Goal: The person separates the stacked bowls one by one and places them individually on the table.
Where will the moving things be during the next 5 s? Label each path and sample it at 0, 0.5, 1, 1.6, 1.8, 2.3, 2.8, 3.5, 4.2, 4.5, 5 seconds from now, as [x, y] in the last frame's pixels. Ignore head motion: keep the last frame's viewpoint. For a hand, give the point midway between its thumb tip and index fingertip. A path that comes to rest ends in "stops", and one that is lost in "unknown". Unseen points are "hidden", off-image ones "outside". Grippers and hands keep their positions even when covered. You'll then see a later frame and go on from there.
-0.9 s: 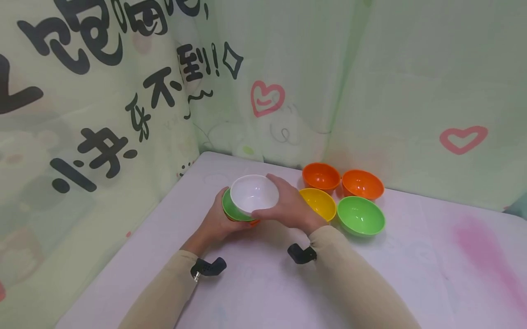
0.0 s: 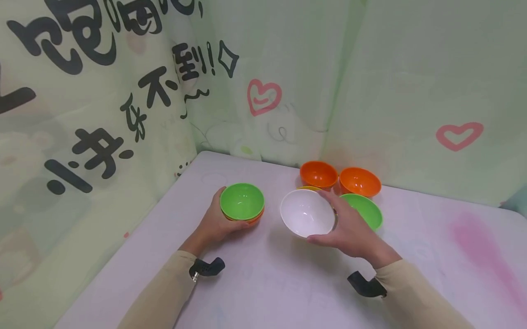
white bowl: [307, 214] [313, 234] [312, 241] [309, 246] stops
right hand: [317, 213] [323, 232] [323, 239] [318, 243] [320, 243] [319, 239] [317, 242] [301, 207] [263, 193] [260, 196] [257, 197]

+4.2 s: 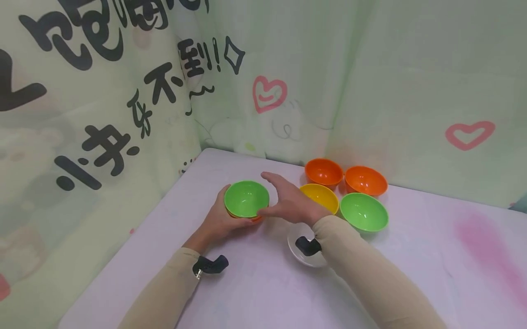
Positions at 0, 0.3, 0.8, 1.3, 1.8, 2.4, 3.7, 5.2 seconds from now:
green bowl: [246, 198] [247, 198] [247, 199] [246, 199] [252, 193] [278, 191] [374, 248] [367, 259]
right hand: [267, 191] [264, 195] [261, 196] [260, 196] [266, 190] [292, 190] [383, 248] [376, 257]

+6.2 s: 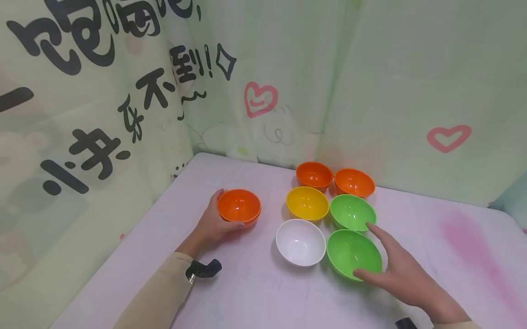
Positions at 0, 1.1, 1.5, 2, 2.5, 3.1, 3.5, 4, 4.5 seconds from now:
orange bowl: [239, 206] [239, 206] [239, 206] [237, 206] [237, 205] [256, 193] [295, 196] [343, 216] [380, 230]
right hand: [363, 244] [274, 195] [257, 200] [251, 204] [250, 203] [268, 192] [306, 195] [353, 214] [391, 230]

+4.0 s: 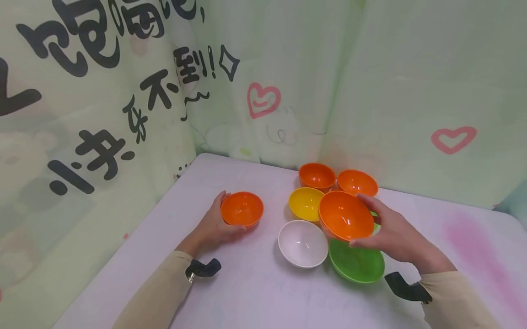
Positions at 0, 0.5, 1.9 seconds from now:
orange bowl: [346, 217] [383, 231] [403, 251]
right hand: [356, 215] [394, 231] [414, 249]

